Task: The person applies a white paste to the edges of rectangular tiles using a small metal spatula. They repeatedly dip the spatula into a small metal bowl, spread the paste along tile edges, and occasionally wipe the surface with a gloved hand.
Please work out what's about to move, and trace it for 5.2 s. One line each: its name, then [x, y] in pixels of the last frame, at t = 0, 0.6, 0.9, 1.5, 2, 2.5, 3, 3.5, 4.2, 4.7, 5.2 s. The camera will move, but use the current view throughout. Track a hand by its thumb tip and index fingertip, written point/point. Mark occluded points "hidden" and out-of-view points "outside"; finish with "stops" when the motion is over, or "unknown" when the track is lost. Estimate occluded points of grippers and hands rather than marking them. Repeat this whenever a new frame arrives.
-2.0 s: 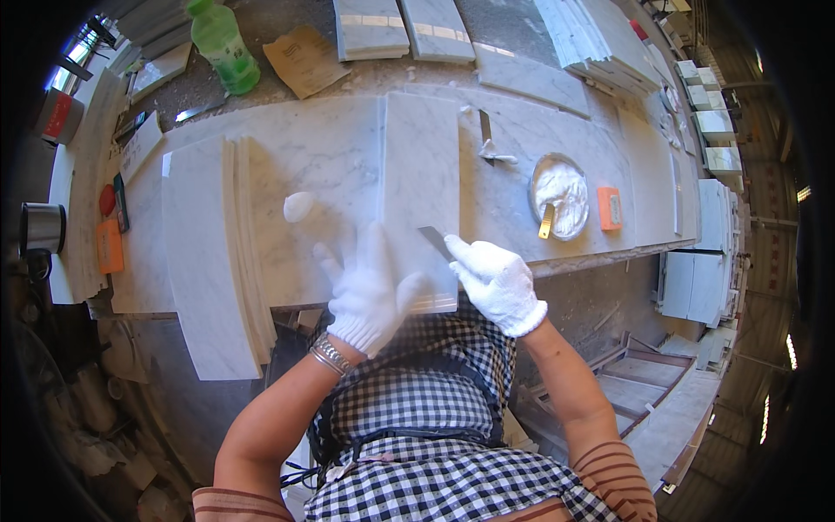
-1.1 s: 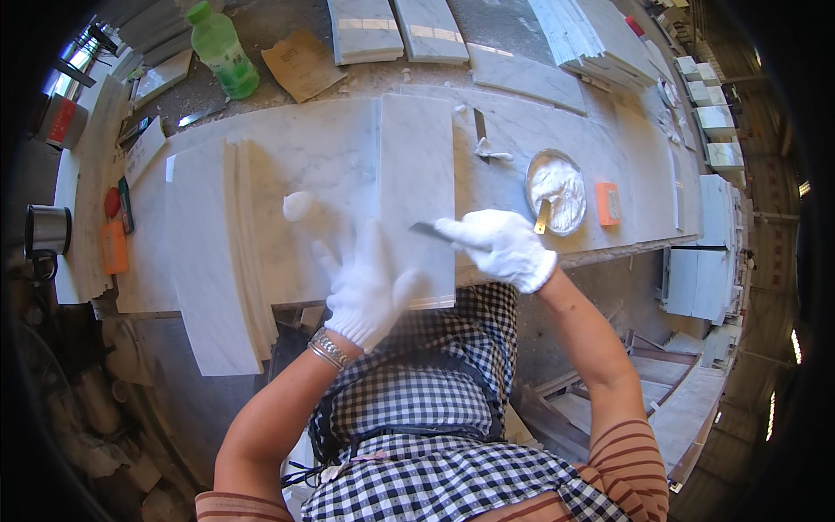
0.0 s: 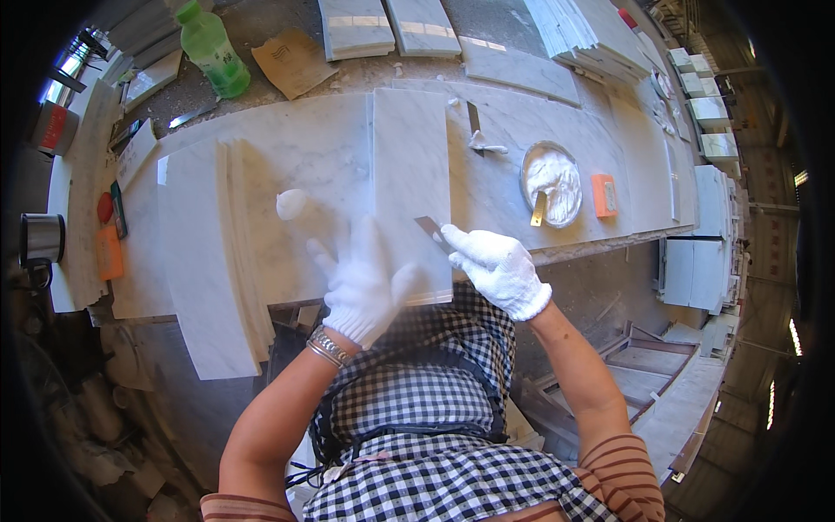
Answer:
gray metal scraper blade: [432, 231] [455, 219] [502, 258] [548, 264] [564, 197] [565, 201] stops
small white rag: [485, 144] [485, 144] [485, 144] [485, 144] [485, 144] [481, 140] [440, 175] [411, 265] [413, 252] [410, 247] [388, 254]
left hand: [408, 269]/[364, 220] [405, 263]/[359, 213] [472, 327]/[459, 272] [490, 365]/[500, 321] [437, 301]/[429, 245] [445, 307]/[440, 253] [428, 364]/[421, 310] [425, 367]/[421, 314] stops
right hand: [456, 258]/[447, 228] [465, 251]/[466, 223] [506, 287]/[511, 260] [547, 292]/[557, 268] [565, 207]/[563, 201] [491, 154]/[491, 137] [456, 208]/[450, 194] [425, 278]/[421, 262] [422, 250]/[417, 236] [415, 265]/[414, 250] [399, 263]/[396, 255]

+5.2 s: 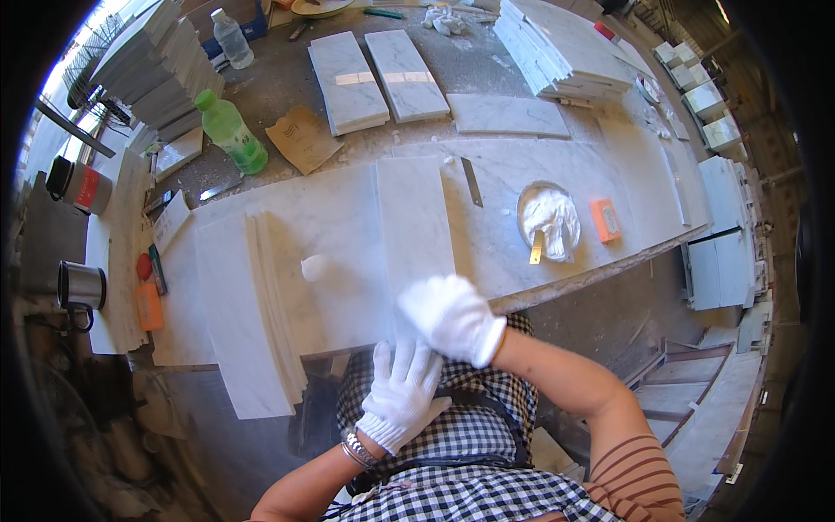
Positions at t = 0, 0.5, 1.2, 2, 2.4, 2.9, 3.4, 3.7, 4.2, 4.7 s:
white marble tile: [417, 244] [417, 244] [421, 258] [415, 284] [411, 324] [432, 337] [446, 345] [450, 350] [451, 347] [461, 314]
small white rag: [402, 305] [435, 300] [502, 224] stops
left hand: [444, 404]/[434, 359] [436, 405]/[431, 360] [445, 402]/[436, 356] [414, 349]/[376, 308] [387, 324]/[393, 314] [412, 332]/[415, 327] [432, 334]/[433, 329] [439, 337]/[438, 330] [426, 306]/[429, 315] [436, 355]/[444, 346]
right hand: [415, 312]/[412, 306] [450, 310]/[441, 304] [461, 312]/[474, 278] [459, 362]/[460, 347] [457, 422]/[457, 391] [471, 355]/[473, 314] [482, 280]/[496, 237] [482, 299]/[496, 260] [477, 359]/[486, 323] [496, 323]/[505, 287]

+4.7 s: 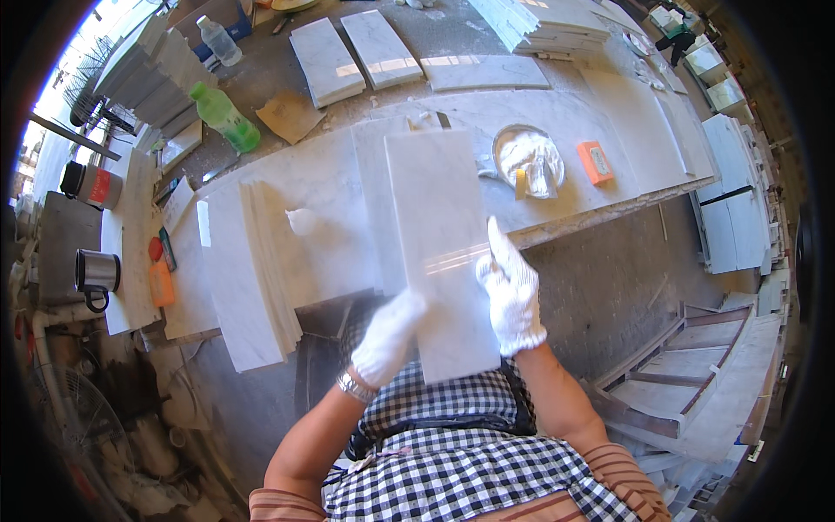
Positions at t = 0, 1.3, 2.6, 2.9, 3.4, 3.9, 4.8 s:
white marble tile: [444, 254] [378, 254] [405, 204] [398, 207] [397, 206] [406, 223] [392, 216]
left hand: [422, 298]/[434, 293] [346, 284]/[354, 281] [408, 309]/[385, 275] [390, 305]/[377, 277] [383, 293]/[369, 269] [392, 315]/[375, 288] [339, 293]/[324, 272]
right hand: [481, 263]/[488, 227] [424, 322]/[423, 267] [451, 283]/[457, 252] [435, 284]/[445, 255] [424, 275]/[441, 255] [430, 307]/[445, 268] [380, 333]/[364, 288]

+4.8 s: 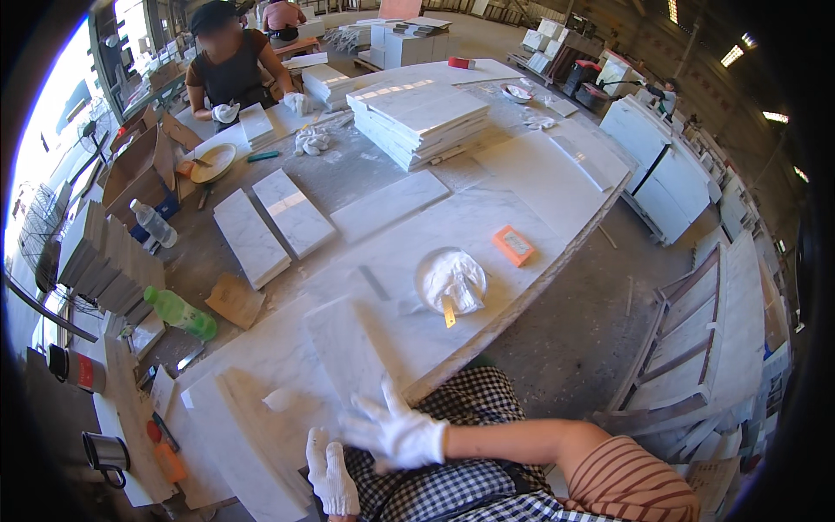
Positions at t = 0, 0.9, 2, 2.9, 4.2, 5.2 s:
gold-tinted metal spatula: [447, 311] hidden [418, 356] [417, 425] [493, 287] [481, 322]
left hand: [330, 446]/[312, 430] [355, 451]/[340, 435] [370, 426]/[369, 411] [374, 408]/[376, 406] [285, 423]/[255, 418] [390, 448]/[385, 438]
right hand: [379, 467]/[351, 435] [441, 307]/[442, 287] [435, 376]/[434, 345] [444, 439]/[431, 408] [498, 309]/[491, 310] [487, 341]/[482, 339]

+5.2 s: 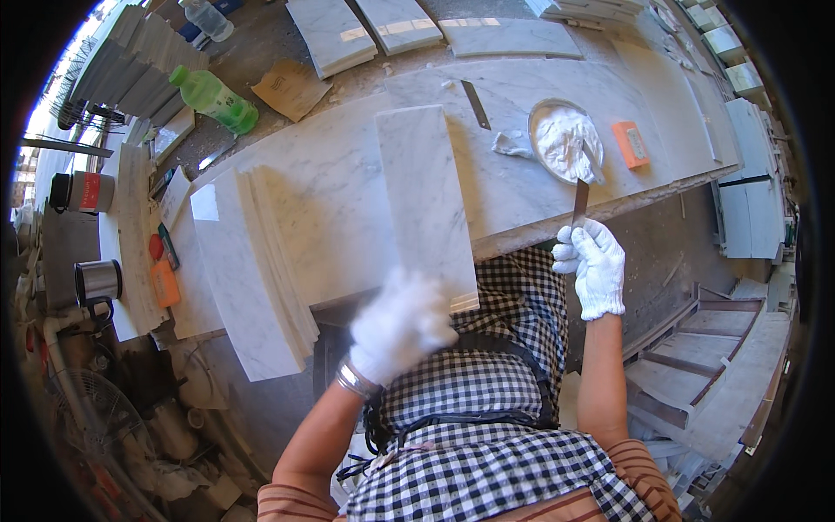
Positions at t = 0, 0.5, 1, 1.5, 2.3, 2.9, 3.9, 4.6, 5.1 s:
gold-tinted metal spatula: [579, 204] [574, 213] [567, 184] [565, 179] [479, 253] [465, 253] [443, 260] [468, 256] [471, 253]
small white squeeze bottle: hidden hidden [403, 316] [413, 302] [390, 297] [403, 292] hidden hidden hidden
left hand: [431, 309]/[431, 296] [433, 360]/[429, 350] [416, 330]/[421, 327] [422, 314]/[428, 311] [398, 314]/[389, 299] [403, 311]/[394, 298] [411, 300]/[396, 297] [412, 290]/[395, 294] [412, 288]/[397, 293]
right hand: [574, 228]/[569, 223] [572, 231]/[567, 226] [576, 206]/[576, 195] [575, 199]/[575, 189] [501, 276]/[499, 258] [479, 287]/[482, 258] [460, 304]/[457, 277] [478, 298]/[481, 270] [481, 295]/[486, 267]

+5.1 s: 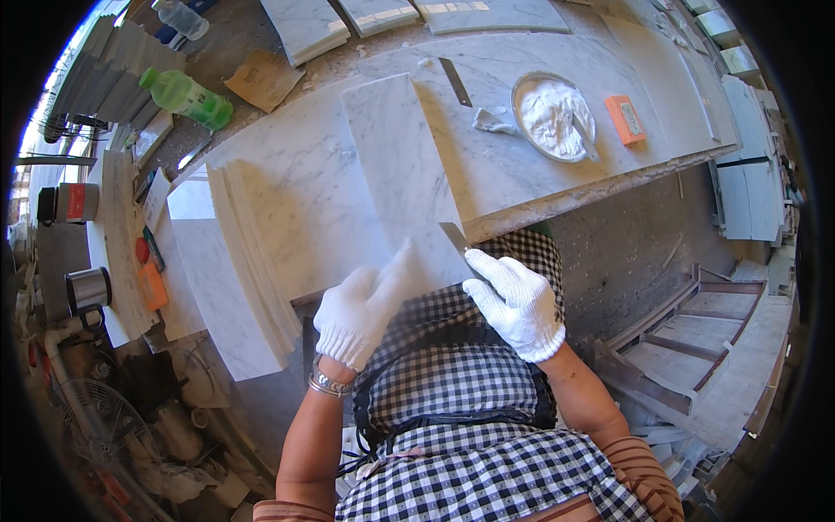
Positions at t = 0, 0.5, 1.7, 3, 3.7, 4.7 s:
gold-tinted metal spatula: [455, 239] [456, 237] [554, 157] [435, 265] [433, 284] [453, 269]
small white squeeze bottle: hidden hidden [370, 279] [387, 288] hidden hidden
left hand: [396, 278]/[381, 284] [395, 277]/[380, 282] [373, 297]/[371, 289] [385, 304]/[382, 306] [397, 303]/[387, 309] [389, 301]/[385, 297]
right hand: [469, 283]/[472, 253] [470, 280]/[474, 250] [555, 190]/[565, 168] [461, 308]/[458, 284] [460, 317]/[453, 292] [473, 305]/[471, 281]

